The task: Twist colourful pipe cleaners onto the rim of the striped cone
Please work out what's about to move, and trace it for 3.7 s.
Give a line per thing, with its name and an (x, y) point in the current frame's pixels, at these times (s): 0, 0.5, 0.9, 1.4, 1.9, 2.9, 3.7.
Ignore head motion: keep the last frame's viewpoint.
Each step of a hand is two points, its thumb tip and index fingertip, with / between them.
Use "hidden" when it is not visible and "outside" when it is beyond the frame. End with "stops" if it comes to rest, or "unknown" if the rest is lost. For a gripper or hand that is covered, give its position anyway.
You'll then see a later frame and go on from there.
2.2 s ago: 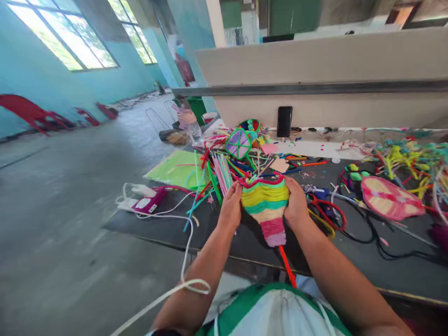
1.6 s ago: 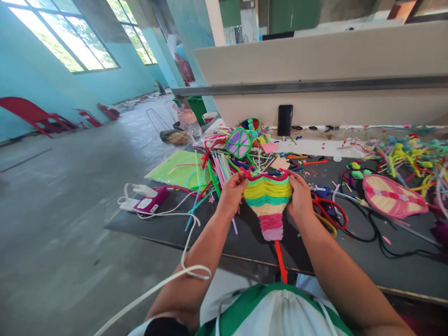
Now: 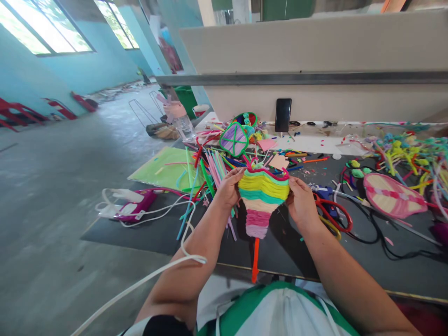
striped woven cone with orange handle: (262, 199) (263, 200) (262, 201) (265, 204) (263, 205) (266, 205) (272, 199)
left hand: (246, 172)/(246, 170) (247, 172)/(247, 169) (248, 174)/(246, 172) (251, 177)/(248, 175) (249, 175)/(247, 173) (250, 176)/(248, 176) (210, 160)/(210, 159)

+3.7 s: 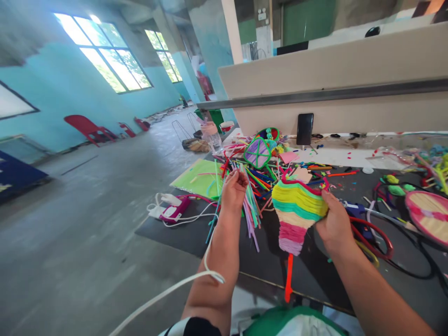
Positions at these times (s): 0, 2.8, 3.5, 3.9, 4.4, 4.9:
striped woven cone with orange handle: (297, 212) (289, 236) (288, 237) (286, 239) stops
red pipe cleaner: hidden hidden (220, 169) (225, 176) (237, 202) (249, 226)
left hand: (239, 172)/(239, 171) (252, 182)/(255, 182) (215, 168)/(212, 167) (224, 173)/(225, 176) unknown
right hand: (321, 192)/(320, 191) (303, 203)/(301, 202) (300, 205)/(299, 204) (297, 206)/(297, 205) (296, 208)/(295, 206) (295, 208)/(294, 208)

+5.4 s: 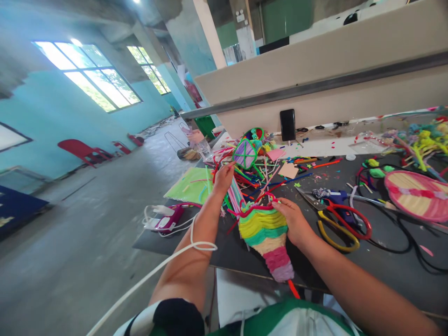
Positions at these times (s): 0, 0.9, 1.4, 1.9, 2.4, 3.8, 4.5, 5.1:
striped woven cone with orange handle: (267, 237) (266, 237) (265, 236) (266, 237) (267, 238) (266, 246) (261, 253) (262, 252)
hot pink pipe cleaner: (228, 168) (221, 202) (226, 212) (214, 227) (213, 236) (236, 221) (236, 223) (246, 216)
left hand: (233, 167)/(236, 163) (182, 207)/(188, 200) (194, 212)/(200, 208) (170, 231)/(174, 223) (198, 237)/(161, 238) (225, 236)/(231, 224) (232, 237)/(235, 238) (236, 227)/(242, 223)
right hand: (273, 204)/(271, 204) (272, 205)/(273, 204) (271, 204)/(271, 203) (272, 205)/(273, 203) (273, 207)/(274, 206) (276, 221)/(275, 214) (269, 232)/(267, 225) (264, 241)/(257, 208)

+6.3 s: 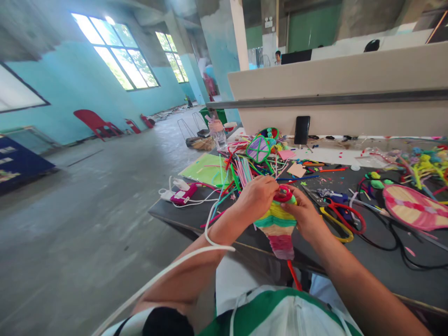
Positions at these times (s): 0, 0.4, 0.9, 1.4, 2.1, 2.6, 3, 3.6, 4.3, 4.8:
striped woven cone with orange handle: (277, 221) (275, 220) (277, 218) (279, 215) (280, 214) (282, 213) stops
hot pink pipe cleaner: (281, 191) (280, 191) (284, 180) (267, 189) (283, 182) (283, 176) (286, 178) (289, 182) (284, 183) (282, 179)
left hand: (278, 192)/(278, 195) (285, 187)/(287, 188) (299, 171)/(298, 175) (239, 182)/(240, 180) (273, 181)/(275, 177) (280, 176)/(281, 174) (282, 182)/(284, 178) (277, 192)/(283, 186) (287, 179)/(288, 179) (280, 173)/(278, 174)
right hand: (281, 205)/(282, 188) (282, 206)/(279, 190) (282, 189)/(279, 184) (291, 183)/(288, 184) (294, 182)/(285, 187) (282, 183)/(277, 179) (284, 183)/(282, 184) (290, 180)/(287, 181) (284, 184)/(283, 184) (286, 179)/(285, 183)

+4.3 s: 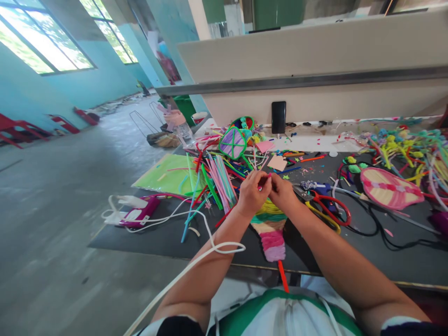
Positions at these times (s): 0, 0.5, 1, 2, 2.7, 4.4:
hot pink pipe cleaner: (265, 184) (262, 180) (262, 180) (257, 187) (252, 189) (256, 180)
left hand: (268, 179)/(269, 179) (259, 173)/(257, 174) (262, 175)/(263, 174) (242, 172)/(239, 175) (235, 171)/(229, 175) (249, 172)/(249, 176)
right hand: (266, 185)/(265, 184) (267, 179)/(267, 183) (264, 181)/(261, 180) (274, 176)/(276, 179) (267, 180)/(268, 183) (267, 183)/(265, 177)

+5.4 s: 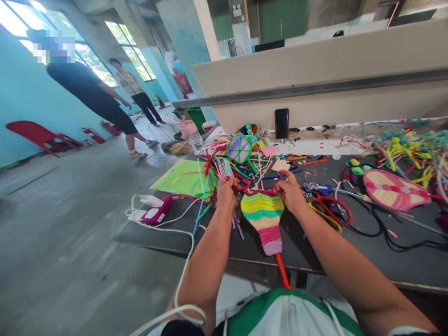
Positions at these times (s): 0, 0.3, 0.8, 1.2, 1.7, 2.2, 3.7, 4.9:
striped woven cone with orange handle: (264, 216) (271, 218) (273, 217) (271, 214) (272, 209) (270, 208) (276, 209) (279, 214)
hot pink pipe cleaner: (258, 190) (267, 192) (277, 184) (277, 181) (280, 182) (277, 181) (285, 182) (284, 189)
left hand: (237, 176)/(233, 179) (249, 187)/(243, 184) (273, 190)/(268, 181) (268, 185)/(267, 180) (266, 183)/(266, 173) (265, 181)/(262, 174) (273, 188)/(281, 183) (267, 182)/(269, 174)
right hand: (279, 183)/(281, 173) (281, 178)/(286, 165) (289, 173)/(296, 157) (295, 174)/(303, 158) (301, 177)/(310, 160) (287, 183)/(286, 173) (284, 188)/(286, 180) (289, 189)/(289, 188)

